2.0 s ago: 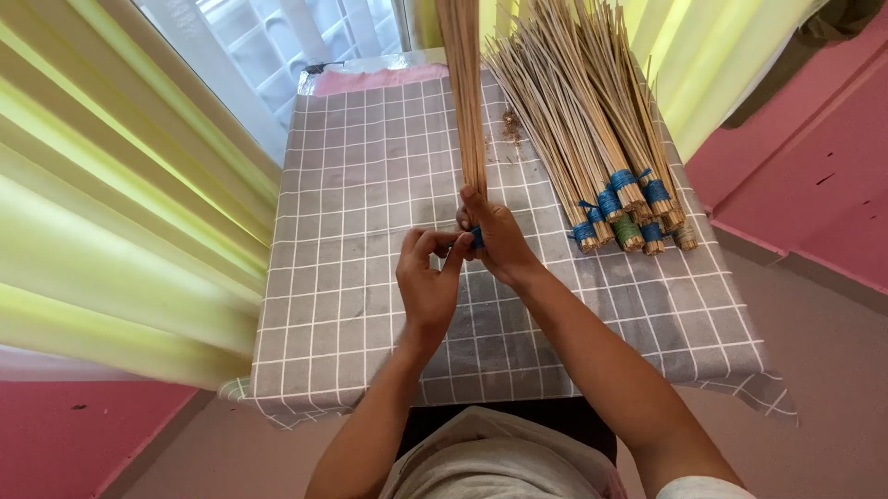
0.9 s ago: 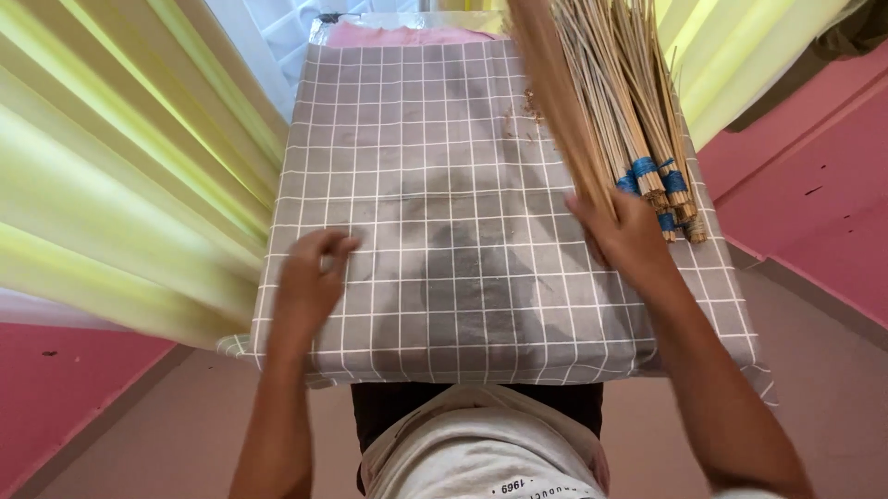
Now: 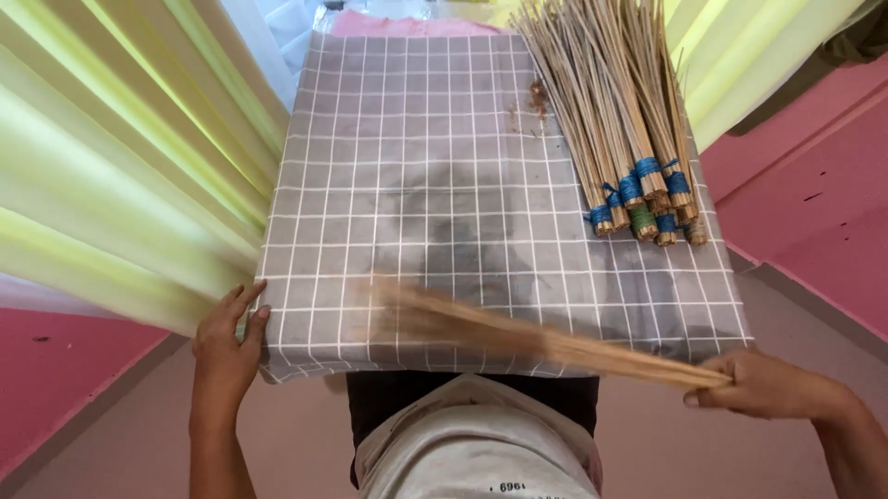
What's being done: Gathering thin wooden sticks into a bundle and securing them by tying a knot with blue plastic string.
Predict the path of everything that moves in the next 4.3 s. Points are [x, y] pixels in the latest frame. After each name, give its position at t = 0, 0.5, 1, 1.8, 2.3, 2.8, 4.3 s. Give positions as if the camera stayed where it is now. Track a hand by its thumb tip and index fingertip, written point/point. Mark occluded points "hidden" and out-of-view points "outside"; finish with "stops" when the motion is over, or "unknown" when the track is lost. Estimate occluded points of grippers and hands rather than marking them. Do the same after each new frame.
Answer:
bundle of thin wooden sticks: [555, 347] [594, 327] [442, 322] [536, 254] [473, 243] [453, 220] [469, 178]
blue plastic string: hidden hidden hidden hidden [543, 374] [514, 354] [479, 298]
left hand: [261, 312]/[263, 284] [260, 311]/[261, 283] [258, 304]/[259, 279] [282, 288]/[278, 265] [301, 234]/[298, 210] [337, 170]/[331, 153] [324, 175]/[321, 160]
right hand: [687, 405]/[712, 407] [716, 387]/[739, 401] [548, 394]/[583, 406] [590, 347]/[616, 379] [519, 334]/[524, 359] [484, 299]/[492, 336] [470, 236]/[463, 273]

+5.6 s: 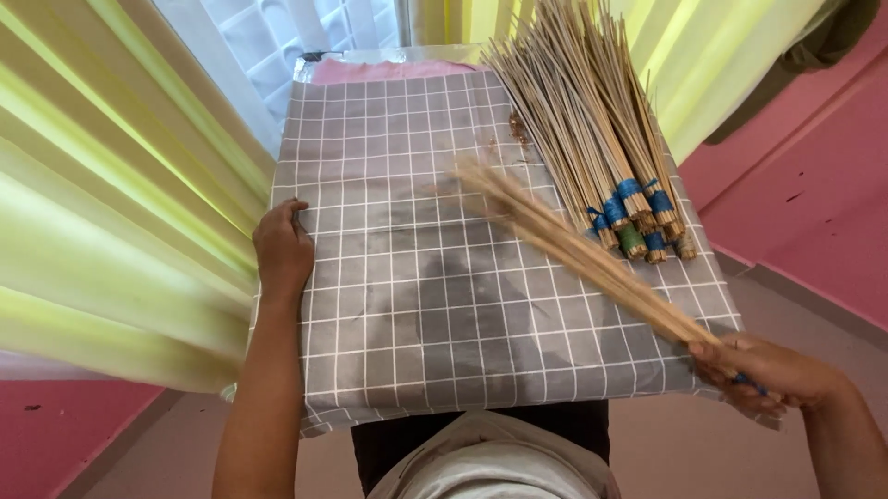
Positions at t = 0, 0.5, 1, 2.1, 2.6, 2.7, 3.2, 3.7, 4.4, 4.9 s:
bundle of thin wooden sticks: [599, 268] [519, 312] [505, 278] [505, 306] [551, 359] [602, 313] [658, 314] [683, 269] [761, 272] [697, 357]
blue plastic string: [745, 380] [679, 415] [610, 413] [627, 444] [747, 468] [772, 436] [844, 419] [836, 441] [822, 476] [874, 477]
left hand: [293, 224]/[304, 204] [279, 237]/[295, 202] [229, 277]/[234, 263] [303, 252]/[299, 227] [303, 253]/[300, 227] [305, 254]/[300, 227] [304, 255]/[300, 229] [355, 250]/[346, 225] [523, 200]/[540, 220] [442, 220]/[448, 199]
right hand: [690, 346]/[728, 379] [630, 394]/[659, 414] [569, 366]/[594, 401] [585, 392]/[605, 438] [690, 438]/[724, 464] [712, 397]/[752, 430] [775, 385]/[834, 425] [804, 409]/[806, 439] [808, 437]/[789, 451] [855, 460]/outside

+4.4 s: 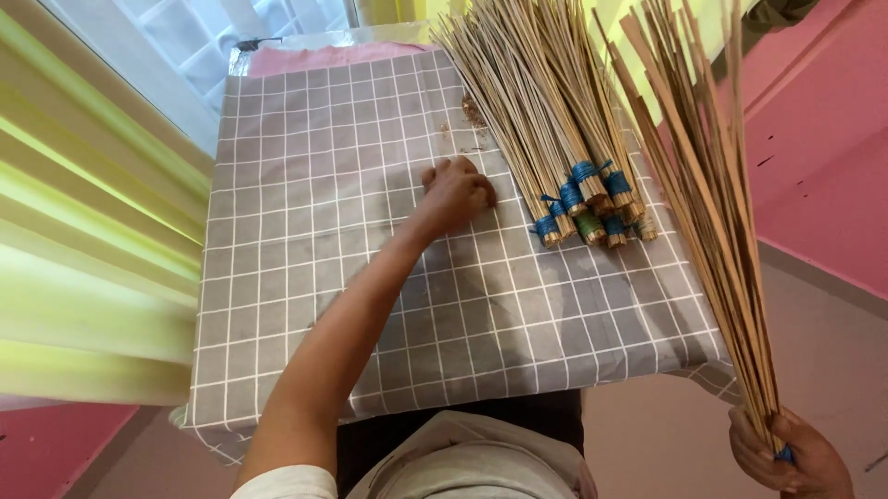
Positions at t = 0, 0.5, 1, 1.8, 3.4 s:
bundle of thin wooden sticks: [721, 249] [666, 335] [661, 326] [604, 294] [483, 283]
blue plastic string: [783, 453] [835, 448] [882, 444] [770, 404] [573, 405]
gray checkered tablecloth: [437, 233] [437, 233] [428, 249] stops
left hand: [476, 189]/[497, 209] [392, 218]/[397, 194] [386, 267]/[376, 227] [383, 262]/[357, 199] [234, 337]/[214, 302]
right hand: [769, 415]/[751, 429] [818, 429]/[836, 468] [804, 407]/[834, 435] [712, 378]/[745, 402] [533, 348]/[550, 394]

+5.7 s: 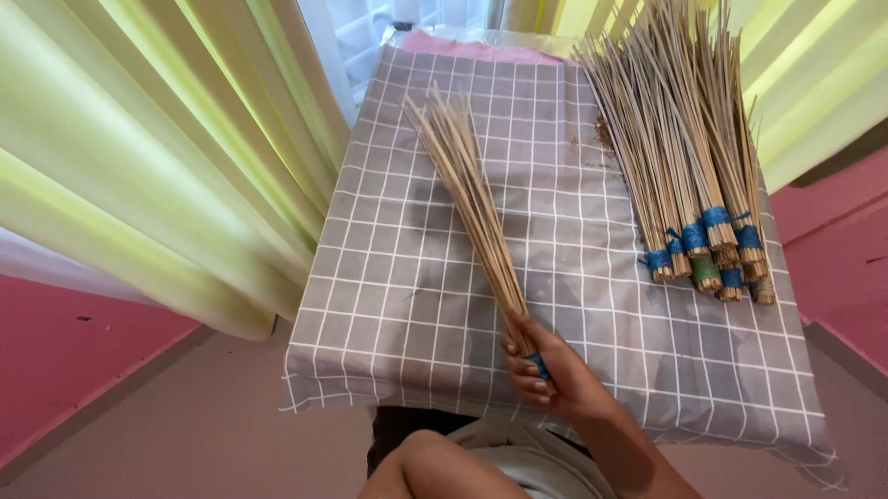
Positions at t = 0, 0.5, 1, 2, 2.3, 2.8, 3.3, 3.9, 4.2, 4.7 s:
bundle of thin wooden sticks: [488, 243] [489, 204] [593, 230] [525, 16] [520, 24] [535, 34] [422, 97] [407, 138] [410, 143] [417, 144]
blue plastic string: [536, 366] [520, 320] [626, 392] [538, 173] [522, 182] [531, 194] [566, 208] stops
right hand: [513, 311]/[515, 349] [507, 265]/[499, 302] [603, 324]/[596, 370] [498, 185]/[516, 169] [510, 199]/[535, 152] [538, 180]/[548, 151] [564, 221]/[568, 198] [568, 220]/[569, 215] stops

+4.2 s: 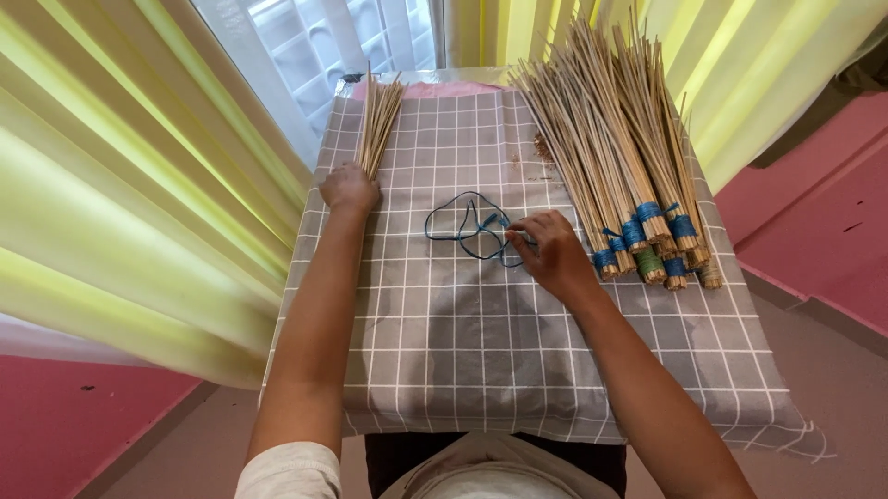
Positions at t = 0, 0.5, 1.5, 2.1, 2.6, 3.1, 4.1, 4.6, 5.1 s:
blue plastic string: [476, 226] [476, 226] [476, 226] [476, 226] [499, 215] [524, 238] [517, 238] [485, 221] [485, 221]
bundle of thin wooden sticks: [619, 133] [619, 133] [619, 133] [619, 133] [619, 133] [625, 132] [625, 134] [549, 120] [504, 138]
blue plastic string: [648, 211] [648, 211] [648, 211] [648, 211] hidden hidden hidden [570, 216] [526, 236]
left hand: [378, 179]/[349, 174] [382, 175]/[359, 173] [400, 172]/[382, 150] [474, 198]/[462, 173] [496, 215]/[472, 192] [527, 261]/[517, 201] [522, 245]/[529, 226] [518, 232]/[523, 231] [494, 220]/[503, 221]
right hand: [509, 233]/[512, 229] [511, 231]/[512, 229] [520, 222]/[518, 217] [533, 230]/[538, 215] [570, 192]/[578, 190] [615, 183]/[652, 174] [623, 175]/[649, 173] [563, 158]/[554, 168] [525, 182]/[498, 191]

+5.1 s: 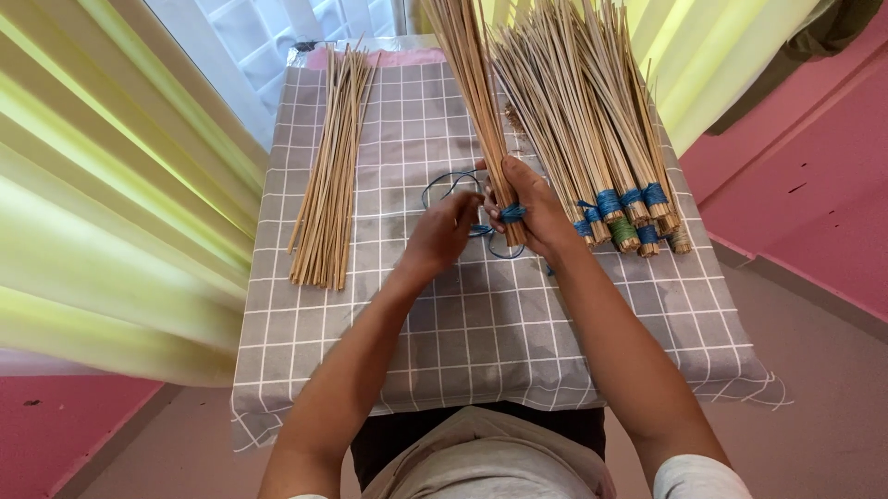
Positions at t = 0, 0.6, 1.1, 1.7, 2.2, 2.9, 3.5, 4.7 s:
bundle of thin wooden sticks: [480, 111] [458, 137] [411, 137] [412, 138] [423, 139] [426, 140] [388, 138] [325, 131]
blue plastic string: [511, 213] [458, 257] [429, 246] [428, 247] [425, 252] [425, 251] [437, 240] [455, 278]
left hand: [473, 199]/[481, 199] [467, 177]/[473, 173] [432, 170]/[422, 164] [432, 174]/[427, 176] [438, 180]/[430, 184] [441, 180]/[435, 190] [411, 160]/[415, 169] [387, 162]/[390, 167]
right hand: [506, 157]/[477, 168] [460, 203]/[445, 209] [449, 217]/[449, 215] [439, 236]/[434, 230] [437, 249]/[434, 246] [435, 258]/[440, 248] [455, 244]/[454, 231] [449, 219]/[449, 209]

